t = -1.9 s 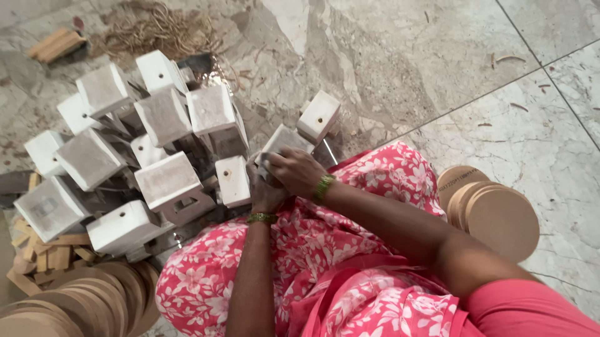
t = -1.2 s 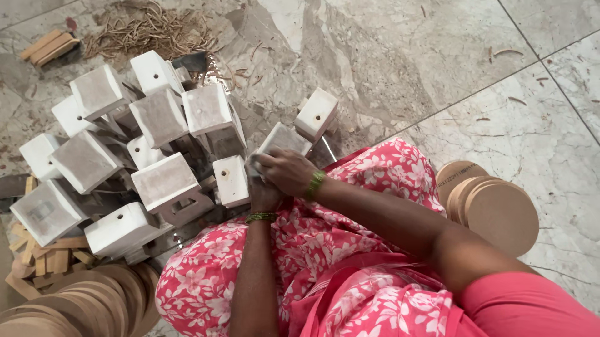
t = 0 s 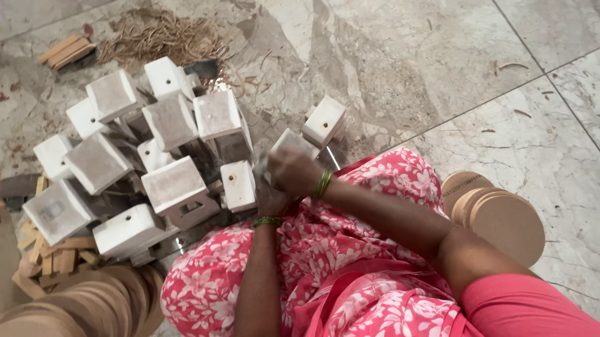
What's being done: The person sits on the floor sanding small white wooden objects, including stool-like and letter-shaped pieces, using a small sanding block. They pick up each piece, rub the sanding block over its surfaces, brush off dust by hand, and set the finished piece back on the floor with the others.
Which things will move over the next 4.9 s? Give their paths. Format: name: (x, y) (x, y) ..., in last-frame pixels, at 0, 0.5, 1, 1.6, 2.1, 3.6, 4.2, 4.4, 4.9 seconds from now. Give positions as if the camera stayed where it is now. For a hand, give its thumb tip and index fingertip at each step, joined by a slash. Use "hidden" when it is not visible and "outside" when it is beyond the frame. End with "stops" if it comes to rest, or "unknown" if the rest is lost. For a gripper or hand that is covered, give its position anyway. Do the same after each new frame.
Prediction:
white wooden toy vehicle with windowed cab: (303, 143) (300, 143) (298, 143) (296, 144) (295, 137) (291, 141) (301, 133) (297, 130) (303, 143)
small dark sanding pad: (269, 164) (257, 176) (264, 174) (279, 182) (337, 128) (361, 157) (386, 203) (387, 212) (347, 143)
left hand: (303, 185)/(265, 159) (299, 186)/(266, 161) (294, 176)/(272, 159) (285, 175)/(259, 160) (301, 176)/(253, 148) (280, 172)/(255, 126) (288, 167)/(265, 122) (288, 167)/(262, 124) (288, 173)/(267, 132)
right hand: (268, 159)/(273, 157) (264, 173)/(268, 169) (271, 163)/(275, 162) (284, 187)/(284, 183) (339, 130)/(341, 127) (378, 155)/(364, 150) (400, 209)/(381, 209) (397, 219)/(378, 219) (353, 146)/(349, 148)

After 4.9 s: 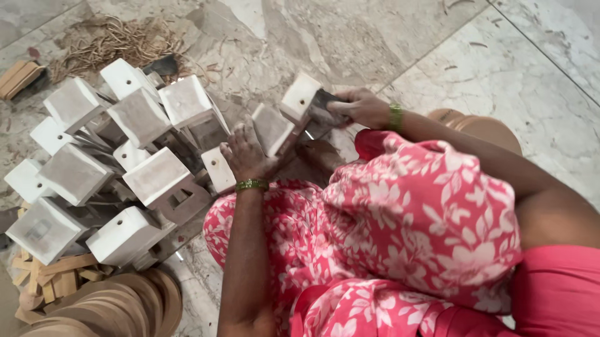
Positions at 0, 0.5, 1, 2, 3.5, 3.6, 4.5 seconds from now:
white wooden toy vehicle with windowed cab: (283, 123) (286, 132) stops
small dark sanding pad: (324, 107) (298, 101) (309, 86) (309, 100) (316, 96) (307, 108) (311, 88)
left hand: (275, 153)/(244, 116) (279, 166)/(248, 124) (284, 169)/(248, 126) (237, 284)/(220, 285) (285, 159)/(254, 117) (286, 158)/(254, 117) (299, 147)/(262, 119)
right hand: (330, 108)/(327, 112) (300, 109)/(291, 103) (305, 105)/(299, 93) (312, 105)/(306, 100) (314, 116)/(305, 104) (311, 114)/(300, 104) (308, 108)/(306, 99)

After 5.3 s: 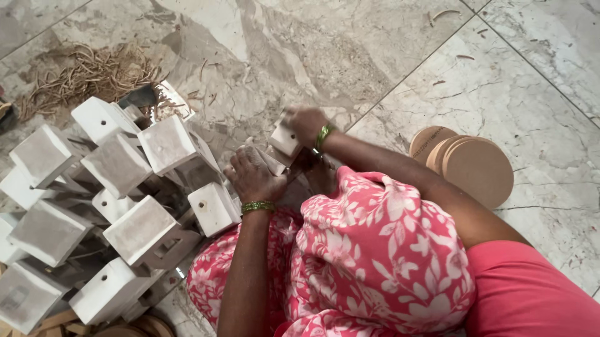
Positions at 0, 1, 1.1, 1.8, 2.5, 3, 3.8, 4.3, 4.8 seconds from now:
white wooden toy vehicle with windowed cab: (274, 156) (274, 148) (273, 148) (277, 150) (269, 140) (278, 150) (284, 157) (283, 161) (281, 162)
small dark sanding pad: (286, 118) (292, 115) (284, 125) (309, 90) (305, 113) (305, 96) (294, 122) (286, 134) (286, 143)
left hand: (294, 167)/(246, 142) (290, 156)/(241, 129) (289, 160)/(240, 131) (284, 174)/(251, 136) (274, 170)/(230, 151) (282, 190)/(239, 169) (305, 204)/(268, 179) (304, 205)/(263, 177) (303, 208)/(258, 179)
right hand: (290, 130)/(281, 124) (295, 125)/(291, 120) (291, 129)/(286, 124) (312, 95)/(306, 89) (307, 117)/(302, 109) (303, 99)/(300, 101) (298, 134)/(291, 129) (294, 138)/(289, 133) (291, 141)/(289, 139)

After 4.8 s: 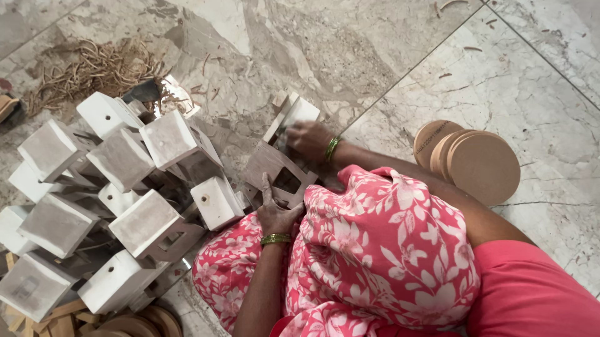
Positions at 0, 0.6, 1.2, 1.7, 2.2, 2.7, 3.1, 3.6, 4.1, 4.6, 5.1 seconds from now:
white wooden toy vehicle with windowed cab: (284, 156) (283, 157) (286, 155) (285, 156) (286, 156) (285, 154) (284, 154) (284, 151) (283, 150) (279, 145) (275, 134)
small dark sanding pad: (289, 138) (267, 142) (280, 123) (286, 121) (293, 127) (294, 127) (302, 108) (298, 142) (311, 113) (338, 85) (319, 91)
left hand: (306, 202)/(261, 173) (302, 199)/(259, 174) (302, 201)/(260, 175) (304, 203)/(260, 177) (308, 199)/(261, 176) (307, 201)/(259, 174) (305, 200)/(258, 175) (306, 198)/(259, 174) (302, 195)/(256, 173) (299, 192)/(254, 170) (338, 178)/(324, 166)
right hand: (294, 136)/(292, 133) (278, 137)/(272, 133) (284, 134)/(276, 128) (293, 122)/(286, 121) (299, 125)/(295, 120) (301, 128)/(292, 124) (304, 114)/(302, 111) (310, 148)/(292, 142) (315, 114)/(311, 110) (343, 88)/(332, 79) (326, 99)/(318, 94)

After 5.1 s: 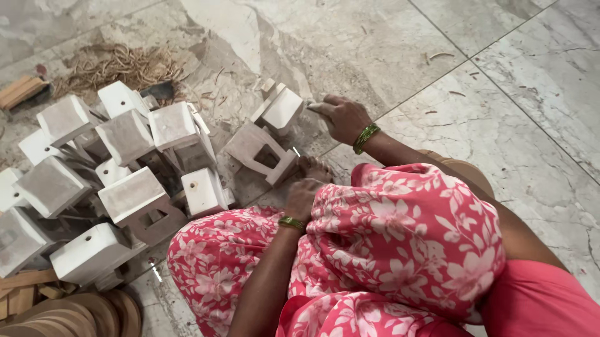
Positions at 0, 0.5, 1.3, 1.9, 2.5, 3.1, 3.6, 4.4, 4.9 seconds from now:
white wooden toy vehicle with windowed cab: (267, 137) (267, 137) (267, 137) (267, 138) (270, 138) (265, 150) stops
small dark sanding pad: (313, 106) (347, 94) (271, 141) (288, 131) (289, 145) (294, 139) (278, 179) (248, 140) (238, 166)
left hand: (324, 195)/(312, 182) (343, 171)/(333, 162) (281, 197)/(277, 198) (276, 182)/(253, 176) (284, 185)/(274, 180) (267, 192)/(230, 187) (250, 176)/(250, 177) (252, 172)/(250, 173) (275, 178)/(261, 166)
right hand: (319, 113)/(312, 109) (353, 99)/(349, 98) (275, 142)/(271, 141) (289, 127)/(283, 128) (289, 140)/(282, 138) (291, 137)/(287, 133) (286, 183)/(277, 180) (251, 153)/(247, 151) (241, 165)/(236, 164)

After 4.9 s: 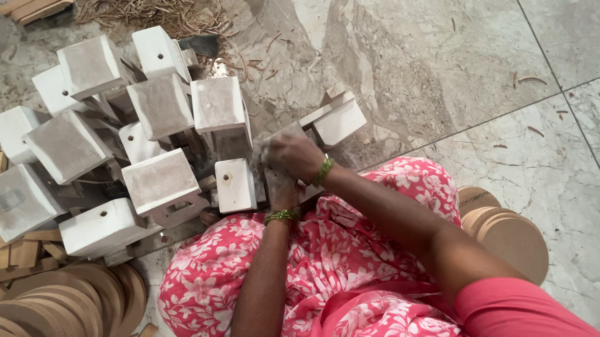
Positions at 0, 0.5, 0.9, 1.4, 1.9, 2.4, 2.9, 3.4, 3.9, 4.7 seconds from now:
small dark sanding pad: (267, 153) (264, 159) (297, 127) (319, 111) (284, 122) (342, 110) (311, 123) (306, 118) (309, 121) (327, 118)
left hand: (302, 171)/(289, 154) (293, 170)/(274, 157) (288, 167)/(272, 157) (291, 167)/(271, 157) (293, 165)/(274, 153) (293, 165)/(278, 154) (281, 164)/(268, 154) (276, 160)/(263, 150) (276, 156)/(263, 146) (278, 152)/(253, 141)
right hand: (271, 152)/(266, 150) (270, 157)/(265, 155) (289, 128)/(288, 126) (314, 112)/(313, 110) (283, 124)/(280, 123) (337, 119)/(337, 119) (317, 123)/(319, 124) (312, 121)/(307, 117) (318, 123)/(312, 119) (324, 121)/(322, 117)

